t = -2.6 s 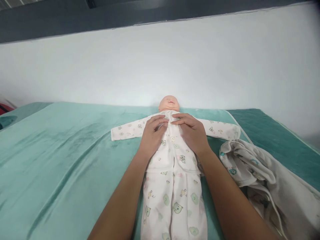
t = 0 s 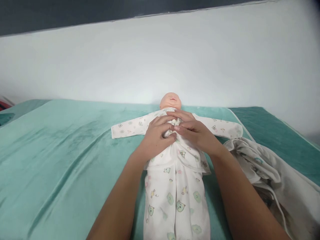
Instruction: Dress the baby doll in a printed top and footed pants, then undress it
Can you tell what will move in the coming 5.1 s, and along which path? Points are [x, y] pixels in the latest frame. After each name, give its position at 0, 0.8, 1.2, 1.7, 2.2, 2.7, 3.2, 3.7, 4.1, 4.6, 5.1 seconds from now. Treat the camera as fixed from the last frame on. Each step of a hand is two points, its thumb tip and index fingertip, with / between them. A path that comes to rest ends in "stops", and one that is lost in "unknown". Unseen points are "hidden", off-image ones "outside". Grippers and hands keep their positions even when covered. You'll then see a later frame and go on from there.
printed baby top: [175, 145] [175, 145] [175, 144] [200, 137] [198, 142] [202, 151] [201, 146] [146, 137] [145, 141] [147, 141] [155, 142]
left hand: [173, 135]/[178, 136] [177, 135]/[177, 139] [176, 135]/[175, 137] [135, 114]/[139, 117] [130, 118]/[131, 120] [154, 117]/[156, 114] [144, 118]/[147, 115] [140, 119]/[144, 117] [140, 119]/[143, 119] [139, 118]/[143, 116] [135, 127]/[142, 123]
right hand: [173, 127]/[176, 140] [175, 126]/[174, 138] [185, 117]/[184, 132] [208, 108]/[204, 114] [197, 122]/[196, 118] [192, 121]/[187, 115] [199, 117]/[194, 117] [172, 111]/[170, 107] [149, 124]/[151, 126] [149, 124]/[148, 121] unknown

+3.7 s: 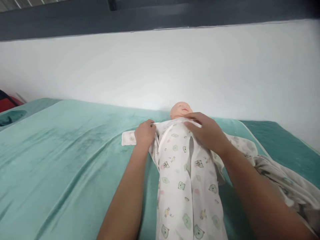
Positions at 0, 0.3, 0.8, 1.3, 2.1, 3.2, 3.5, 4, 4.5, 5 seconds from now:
baby doll: [183, 131] [183, 131] [189, 133] [189, 134] [189, 136] [191, 134] [181, 130] [175, 127] [176, 129] [172, 124]
printed baby top: [155, 145] [154, 149] [156, 150] [164, 152] [157, 153] [216, 156] [215, 156] [212, 153] stops
left hand: [151, 127]/[154, 124] [151, 127]/[154, 126] [150, 125]/[154, 123] [146, 134]/[152, 130] [146, 130]/[150, 128] [190, 127]/[197, 127] [212, 136]/[209, 136] [197, 132]/[199, 129] [208, 139]/[211, 137] [201, 128]/[207, 127]
right hand: [187, 123]/[184, 117] [160, 133]/[163, 134] [161, 133]/[159, 130] unknown

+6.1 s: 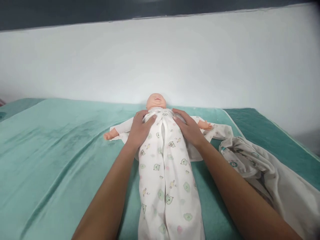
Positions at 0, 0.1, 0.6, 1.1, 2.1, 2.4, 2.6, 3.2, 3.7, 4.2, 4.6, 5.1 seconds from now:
printed baby pants: [166, 177] [166, 177] [168, 190] [169, 191] [170, 202] [169, 208] [170, 206] [168, 214] [170, 221] [170, 228] [163, 229] [166, 226]
left hand: [154, 116]/[151, 113] [155, 117]/[151, 114] [157, 120]/[155, 121] [160, 123]/[155, 125] [156, 177]/[147, 168] [152, 171]/[146, 169] [150, 169]/[145, 168] [149, 179]/[145, 180] outside/[159, 227] outside/[157, 196] [157, 239]/[154, 182] outside/[151, 212]
right hand: [173, 117]/[170, 112] [166, 116]/[164, 111] [175, 119]/[179, 130] [182, 151]/[190, 149] [180, 170]/[188, 167] [182, 174]/[202, 186] [180, 180]/[192, 184] [183, 189]/[188, 188] [186, 198]/[185, 189] outside/[181, 236] outside/[175, 213] outside/[177, 218]

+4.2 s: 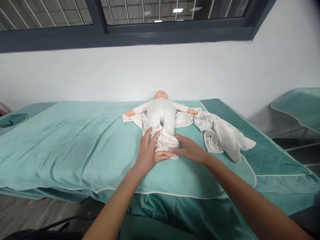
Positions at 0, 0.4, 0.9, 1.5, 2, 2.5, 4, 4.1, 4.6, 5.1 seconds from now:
printed baby pants: [166, 143] [162, 142] [163, 146] [167, 163] [166, 161] [158, 145] [164, 158] [167, 164] [172, 172] [181, 159]
left hand: [168, 160]/[158, 133] [160, 143]/[156, 126] [164, 164]/[156, 144] [157, 166]/[156, 154] [144, 166]/[151, 150] [131, 135]/[157, 110] [149, 158]/[171, 141] [154, 156]/[172, 146] [147, 153]/[179, 140] [116, 112]/[123, 92]
right hand: [169, 151]/[171, 146] [166, 158]/[168, 143] [165, 155]/[169, 145] [173, 164]/[172, 158] [177, 158]/[182, 148] [185, 141]/[178, 126] [184, 145]/[187, 133] [181, 145]/[183, 131] [204, 147]/[199, 134] [204, 122]/[199, 113]

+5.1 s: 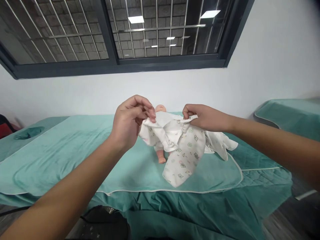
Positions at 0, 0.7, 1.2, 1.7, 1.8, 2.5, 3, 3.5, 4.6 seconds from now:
printed baby pants: [178, 144] [174, 148] [171, 147] [171, 145] [171, 145] [177, 140] [169, 142] [172, 139] [180, 137]
left hand: [147, 120]/[151, 111] [183, 123]/[178, 126] [178, 118]/[168, 119] [163, 117]/[154, 120] [162, 117]/[153, 122] [158, 112]/[152, 118] [161, 106]/[154, 111] [153, 104]/[153, 105] [179, 150]/[180, 141]
right hand: [191, 125]/[188, 120] [179, 120]/[182, 113] [184, 125]/[178, 114] [188, 123]/[198, 123] [187, 122]/[202, 123] [188, 103]/[206, 109] [177, 102]/[192, 113] [184, 98]/[198, 106] [187, 97]/[186, 100]

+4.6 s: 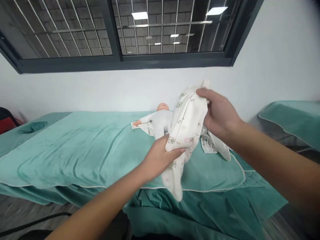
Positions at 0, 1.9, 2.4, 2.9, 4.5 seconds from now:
baby doll: [162, 122] [150, 113] [126, 118] [123, 119] [123, 119]
printed baby top: [147, 128] [147, 128] [147, 128] [147, 128] [182, 119]
printed baby pants: [184, 135] [140, 143] [140, 143] [140, 143] [160, 133]
left hand: [184, 147]/[184, 139] [149, 114]/[151, 117] [120, 121]/[122, 123] [114, 123]/[111, 125] [173, 129]/[174, 119]

